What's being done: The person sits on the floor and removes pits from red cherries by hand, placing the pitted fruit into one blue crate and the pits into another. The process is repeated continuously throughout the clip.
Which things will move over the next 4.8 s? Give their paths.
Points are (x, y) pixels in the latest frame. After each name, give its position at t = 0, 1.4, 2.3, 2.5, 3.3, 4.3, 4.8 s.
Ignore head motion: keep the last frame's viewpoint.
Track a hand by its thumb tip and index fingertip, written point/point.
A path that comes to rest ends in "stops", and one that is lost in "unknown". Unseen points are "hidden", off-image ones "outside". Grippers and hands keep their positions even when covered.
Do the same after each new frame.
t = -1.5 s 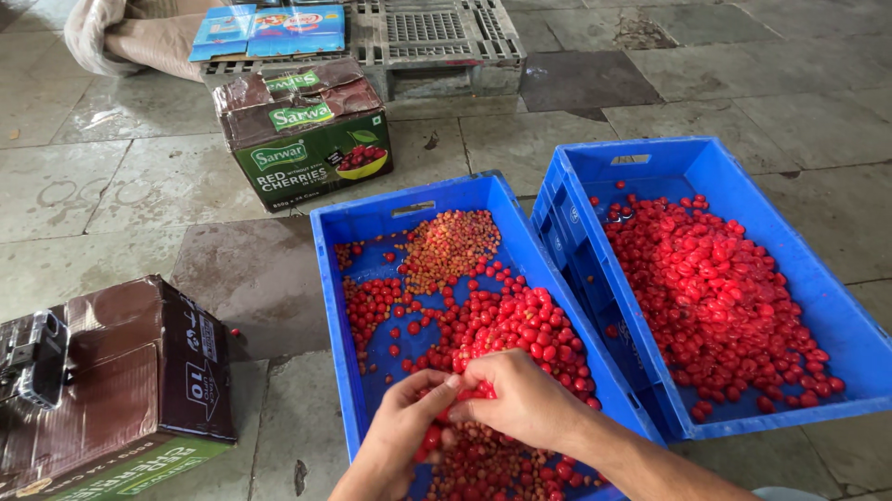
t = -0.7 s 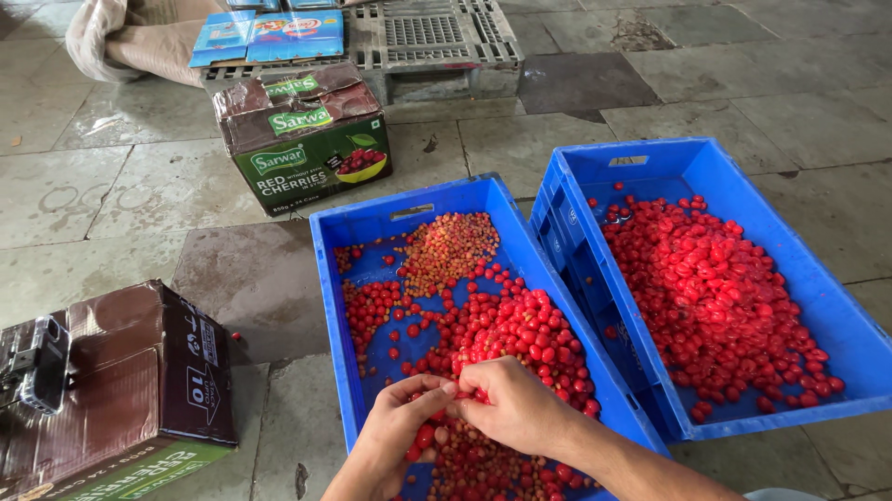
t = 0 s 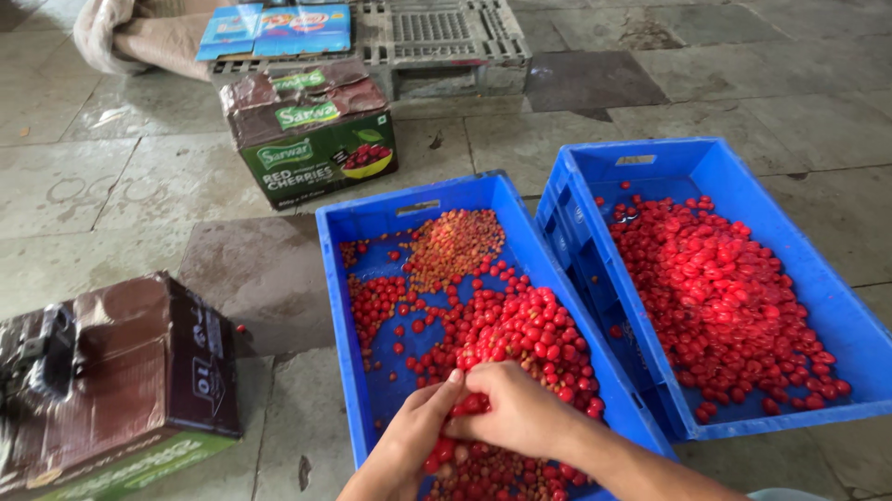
handful of red cherries: (443, 448) (451, 447) (433, 401) (448, 406) (455, 385) hidden hidden
handful of pitted red cherries: (474, 404) (494, 395) (505, 379) (494, 375) (507, 382) (490, 370) hidden
left hand: (456, 375)/(472, 397) (477, 384)/(486, 382) (443, 378)/(446, 363) (472, 375)/(479, 379) (450, 370)/(456, 365) (459, 384)/(471, 378) unknown
right hand: (449, 426)/(450, 407) (467, 415)/(480, 418) (497, 366)/(478, 360) (476, 405)/(465, 387) (490, 372)/(473, 367) (461, 403)/(456, 377) unknown

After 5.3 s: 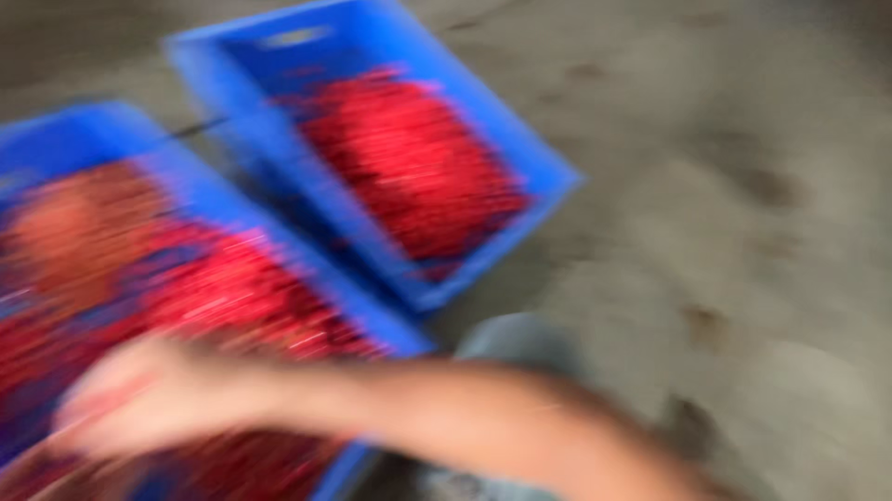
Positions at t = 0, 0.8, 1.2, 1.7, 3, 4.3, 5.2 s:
left hand: (159, 349)/(171, 341) (117, 442)/(143, 416) (123, 440)/(146, 420) (114, 437)/(134, 399) (114, 434)/(140, 427) outside outside
right hand: (8, 498)/(3, 468) (151, 455)/(163, 426) (156, 444)/(167, 430) (133, 471)/(118, 455) (156, 432)/(149, 426) (75, 370)/(71, 317) (142, 499)/(103, 480)

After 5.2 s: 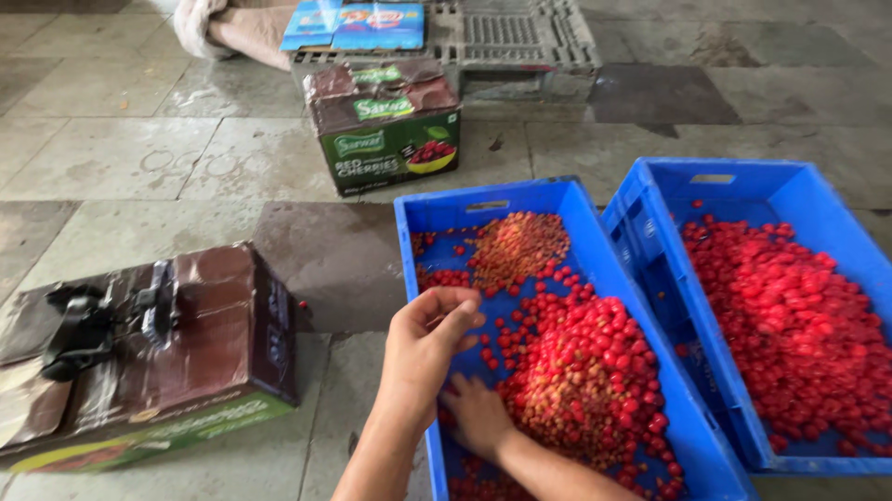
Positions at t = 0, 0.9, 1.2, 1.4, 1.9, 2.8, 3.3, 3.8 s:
handful of red cherries: hidden (487, 346) (496, 341) (497, 356) (543, 383) (530, 403) (534, 412) (534, 412)
left hand: (470, 305)/(475, 298) (466, 309)/(501, 320) (479, 311)/(503, 312) (486, 317)/(512, 321) (518, 339)/(550, 349) (536, 362)/(540, 362) (551, 370)/(555, 373) (550, 369)/(553, 369)
right hand: (450, 425)/(442, 396) (520, 335)/(507, 321) (490, 485)/(466, 443) (477, 478)/(455, 460) (579, 373)/(560, 340) (554, 393)/(540, 363) (566, 381)/(563, 371) (569, 373)/(562, 369)

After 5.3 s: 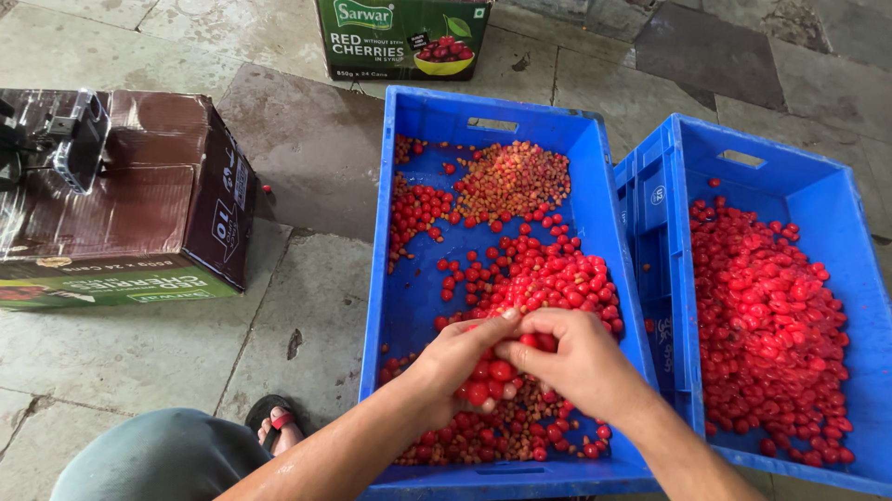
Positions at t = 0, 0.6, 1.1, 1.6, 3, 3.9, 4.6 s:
handful of red cherries: (486, 380) (481, 362) (478, 362) (476, 354) (479, 359) (469, 370) (466, 358)
handful of pitted red cherries: (535, 340) (540, 333) (536, 331) (558, 335) (559, 348) (545, 342) (536, 330)
left hand: (511, 314)/(521, 340) (510, 310)/(517, 325) (508, 317)/(510, 322) (501, 306)/(513, 307) (499, 315)/(507, 319) (509, 322)/(507, 326) (499, 309)/(507, 310)
right hand: (511, 353)/(518, 355) (518, 343)/(532, 331) (519, 346)/(543, 349) (540, 324)/(519, 311) (546, 321)/(523, 320) (519, 335)/(524, 337) (513, 340)/(516, 322)

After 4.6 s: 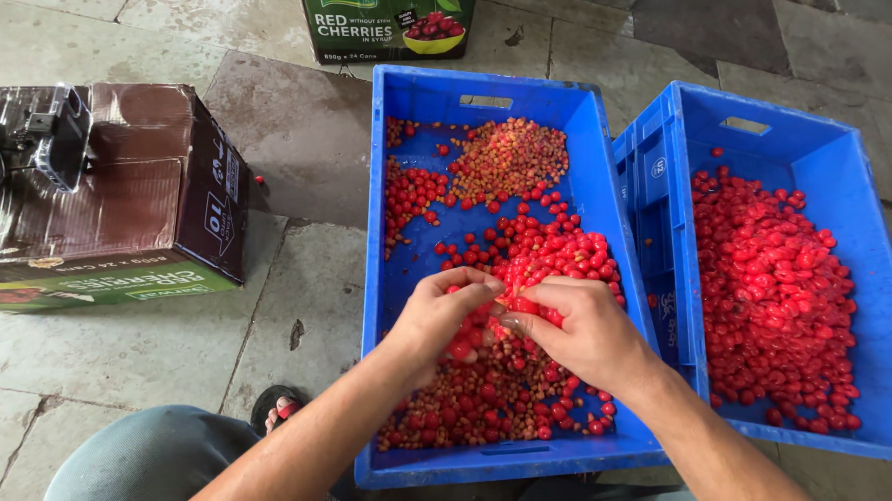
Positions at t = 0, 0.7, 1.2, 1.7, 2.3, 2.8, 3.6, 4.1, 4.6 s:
handful of red cherries: (467, 340) (467, 347) (473, 363) (468, 349) (478, 372) (468, 351) (476, 353) (473, 352) (469, 347)
handful of pitted red cherries: (537, 309) (536, 321) (531, 326) (534, 321) (538, 322) (540, 321) (555, 313) (546, 321) (546, 330)
left hand: (498, 289)/(506, 289) (504, 308)/(509, 312) (513, 298)/(514, 307) (509, 302)/(512, 315) (518, 308)/(521, 303) (511, 303)/(511, 317) (504, 312)/(518, 315) (499, 310)/(513, 326) (510, 310)/(513, 312)
right hand: (513, 320)/(516, 301) (514, 321)/(521, 327) (494, 338)/(497, 324) (513, 321)/(521, 325) (501, 350)/(492, 335) (506, 324)/(521, 321) (525, 313)/(557, 325) (512, 334)/(506, 309) (521, 325)/(531, 324)

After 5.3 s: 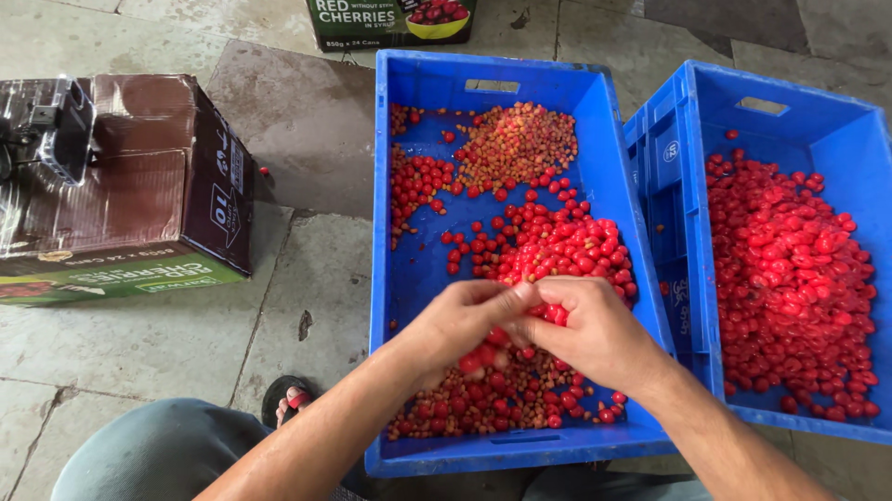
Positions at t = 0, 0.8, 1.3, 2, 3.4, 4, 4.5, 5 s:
handful of red cherries: (484, 352) (476, 330) (477, 331) (478, 338) (474, 349) (471, 336) (467, 335) (459, 329)
handful of pitted red cherries: (551, 315) (558, 296) (558, 295) (543, 306) (530, 306) (529, 304) (535, 296) (556, 285)
left hand: (524, 286)/(528, 312) (502, 292)/(510, 294) (502, 286)/(511, 278) (510, 286)/(516, 299) (493, 267)/(512, 305) (500, 289)/(499, 295) (498, 290)/(505, 290) (477, 280)/(481, 278)
right hand: (514, 319)/(515, 319) (526, 303)/(523, 307) (538, 296)/(520, 288) (506, 311)/(513, 304) (498, 332)/(487, 318) (516, 311)/(515, 300) (512, 296)/(510, 295) (536, 297)/(534, 289)

